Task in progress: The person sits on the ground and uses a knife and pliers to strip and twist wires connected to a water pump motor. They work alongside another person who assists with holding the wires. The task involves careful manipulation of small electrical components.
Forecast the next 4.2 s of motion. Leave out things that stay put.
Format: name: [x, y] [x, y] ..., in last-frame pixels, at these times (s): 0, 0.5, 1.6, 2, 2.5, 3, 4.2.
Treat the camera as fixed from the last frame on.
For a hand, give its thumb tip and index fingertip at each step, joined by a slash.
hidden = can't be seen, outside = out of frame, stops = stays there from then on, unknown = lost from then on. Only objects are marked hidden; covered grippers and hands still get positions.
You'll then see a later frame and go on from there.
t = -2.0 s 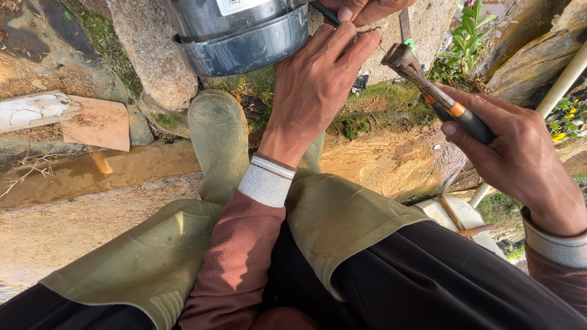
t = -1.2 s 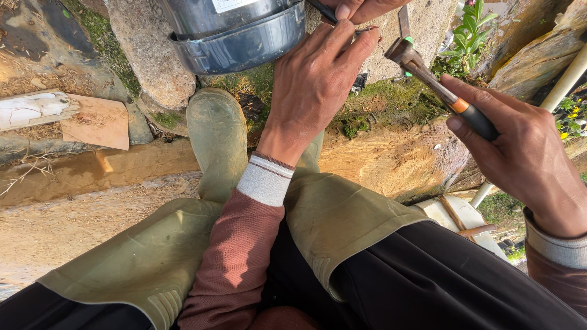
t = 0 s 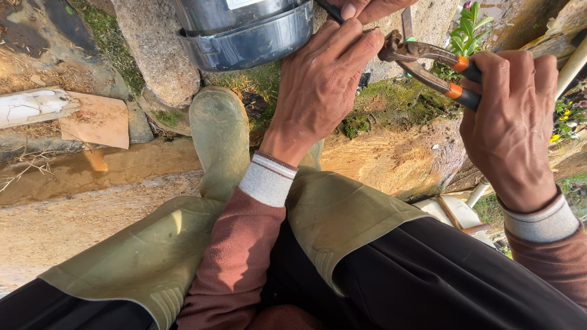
pincer pliers with black and orange handles: [445, 73] [428, 96] [470, 61] [470, 52] [472, 53] [454, 74] [468, 54]
left hand: [365, 61]/[376, 39] [375, 45]/[380, 36] [371, 59]/[389, 24] [365, 58]/[391, 9] [373, 52]/[400, 2] [374, 52]/[411, 3] [372, 50]/[405, 2]
right hand: [484, 93]/[481, 74] [430, 120]/[431, 94] [541, 88]/[512, 36] [542, 95]/[517, 36] [533, 74]/[527, 31] [481, 84]/[500, 71] [532, 92]/[522, 44]

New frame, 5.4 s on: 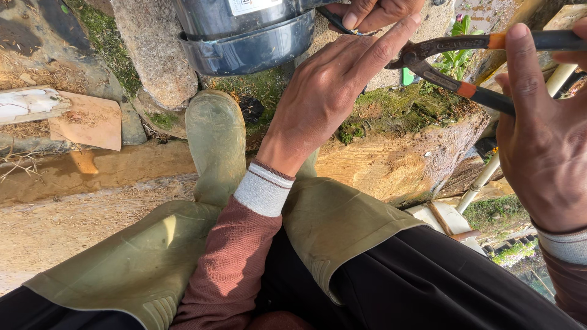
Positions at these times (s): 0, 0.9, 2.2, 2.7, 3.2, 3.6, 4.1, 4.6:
pincer pliers with black and orange handles: [470, 64] [472, 63] [421, 129] [408, 124] [412, 150] [456, 137] [432, 140] [422, 127]
left hand: [375, 61]/[421, 22] [377, 59]/[425, 22] [366, 67]/[415, 26] [354, 72]/[399, 33] [346, 82]/[378, 56] [358, 109]/[369, 90] [367, 68]/[383, 39] [365, 68]/[380, 46]
right hand: [525, 103]/[525, 57] [512, 90]/[519, 46] [439, 180]/[420, 156] [444, 144]/[407, 145] [423, 175]/[394, 159] [425, 164]/[411, 139] [411, 171]/[398, 147] [416, 163]/[400, 146]

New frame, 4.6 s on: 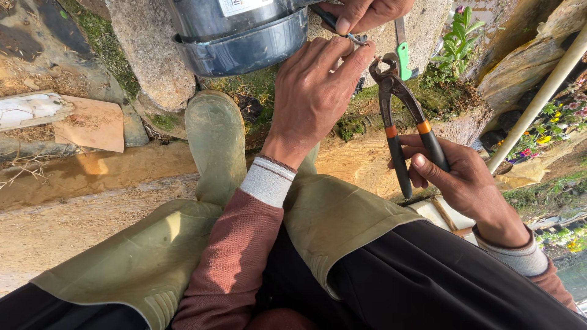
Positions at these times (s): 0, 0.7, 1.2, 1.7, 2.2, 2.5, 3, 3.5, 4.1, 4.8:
pincer pliers with black and orange handles: [404, 124] [414, 159] [439, 170] [491, 202] [478, 206] [516, 180] stops
black pump cable with stripped wires: [338, 27] [346, 26] [323, 23] [323, 23] [323, 23] [323, 23] [345, 37] [325, 17] [331, 17] [367, 27]
left hand: [357, 67]/[369, 46] [348, 66]/[363, 53] [436, 137]/[446, 131] [407, 112]/[400, 128] [385, 82]/[364, 94] [374, 40]/[379, 16] [389, 29]/[382, 23] [385, 42]/[390, 29] [389, 45]/[389, 35] [447, 3]/outside
right hand: [415, 159]/[399, 142] [433, 184]/[406, 180] [409, 181]/[399, 172] [382, 195]/[390, 168] [390, 197]/[394, 182] [381, 195]/[393, 183] [435, 55]/[443, 39] [394, 38]/[403, 13] [372, 73]/[395, 42] [389, 43]/[388, 39]

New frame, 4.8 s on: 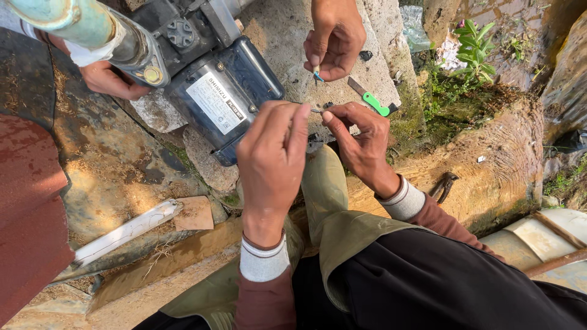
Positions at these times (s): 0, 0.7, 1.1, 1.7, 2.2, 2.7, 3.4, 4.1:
black pump cable with stripped wires: [314, 109] [324, 113] [318, 113] [312, 109] [319, 108] [326, 108] [327, 109] [332, 108]
left hand: [299, 112]/[295, 110] [316, 122]/[319, 108] [301, 115]/[301, 106] [286, 103]/[277, 108] [314, 117]/[309, 108] [324, 120]/[318, 109] [324, 114]/[319, 105] [327, 112]/[323, 105]
right hand: [326, 116]/[328, 113] [333, 120]/[332, 119] [338, 123]/[337, 125] [439, 76]/[449, 74] [451, 86]/[443, 87] [457, 236]/[392, 237] [337, 125]/[339, 109] [350, 91]/[346, 88]

